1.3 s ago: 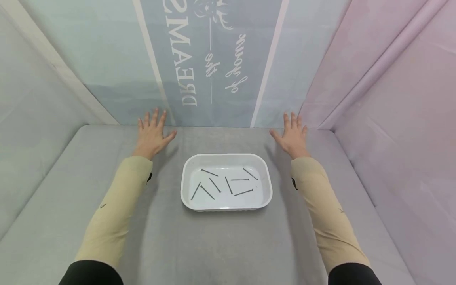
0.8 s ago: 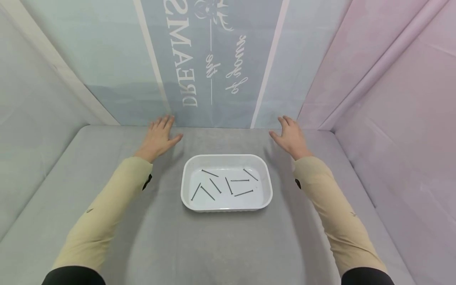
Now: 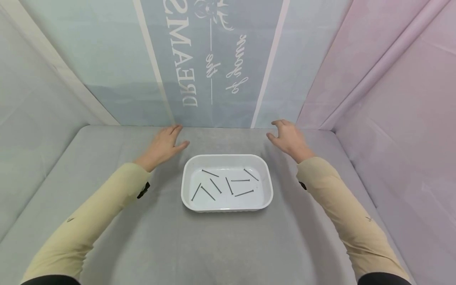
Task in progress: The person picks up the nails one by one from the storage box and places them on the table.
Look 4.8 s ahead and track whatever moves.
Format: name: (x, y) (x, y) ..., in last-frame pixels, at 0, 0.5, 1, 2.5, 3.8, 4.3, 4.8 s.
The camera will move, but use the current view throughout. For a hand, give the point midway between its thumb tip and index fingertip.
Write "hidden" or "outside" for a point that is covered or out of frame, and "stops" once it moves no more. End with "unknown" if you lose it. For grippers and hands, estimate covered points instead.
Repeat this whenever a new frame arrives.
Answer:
left hand: (186, 133) (190, 138) (191, 143) (190, 154) (190, 162) stops
right hand: (275, 129) (270, 130) (265, 133) (246, 140) (229, 151) (223, 155) (217, 159)

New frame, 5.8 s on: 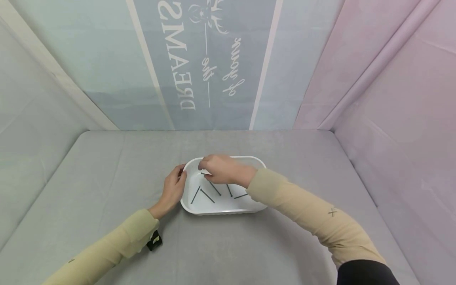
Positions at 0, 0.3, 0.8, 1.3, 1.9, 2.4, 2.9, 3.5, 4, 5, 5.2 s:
dark metal nail: (195, 195) (195, 195) (195, 195) (195, 195) (195, 195) (194, 196) (196, 196) (198, 192) (199, 187) (206, 179) (208, 177)
right hand: (205, 174) (203, 178) (201, 185) (202, 191) (199, 194) (198, 197) (200, 197) (202, 193) (204, 188) (209, 180) (212, 178)

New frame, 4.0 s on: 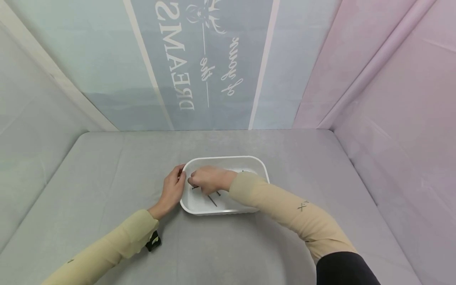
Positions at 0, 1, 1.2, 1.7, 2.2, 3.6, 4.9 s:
dark metal nail: (197, 187) (204, 179) (207, 177) (213, 173) (221, 167) (243, 154) (261, 147)
right hand: (203, 188) (208, 180) (211, 178) (218, 173) (226, 169) (245, 156) (263, 148)

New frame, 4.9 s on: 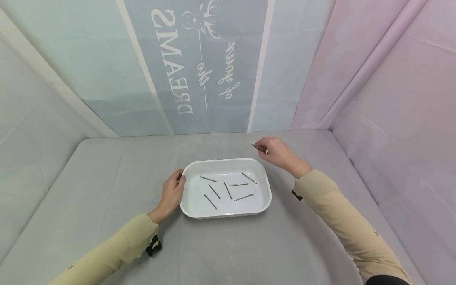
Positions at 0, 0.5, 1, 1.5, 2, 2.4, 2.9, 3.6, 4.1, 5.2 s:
dark metal nail: (259, 149) (266, 149) (270, 151) (273, 155) (274, 156) (276, 158) (277, 161) stops
right hand: (261, 149) (268, 149) (274, 149) (277, 152) (279, 154) (280, 157) (283, 160) (284, 162) (284, 162) (282, 158)

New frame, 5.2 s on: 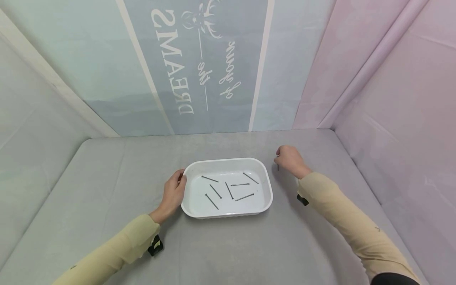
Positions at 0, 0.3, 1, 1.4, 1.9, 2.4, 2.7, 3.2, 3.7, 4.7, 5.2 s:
right hand: (283, 157) (282, 157) (278, 157) (274, 157) (268, 157) (259, 158) (255, 158) (246, 160) (238, 163) (220, 168) (213, 170)

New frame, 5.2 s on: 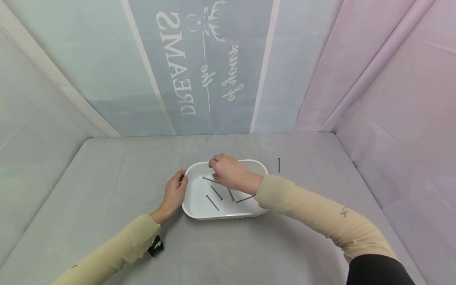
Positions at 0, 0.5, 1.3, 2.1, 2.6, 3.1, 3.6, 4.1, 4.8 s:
right hand: (215, 171) (212, 175) (208, 178) (209, 178) (209, 180) (207, 181) (211, 182) stops

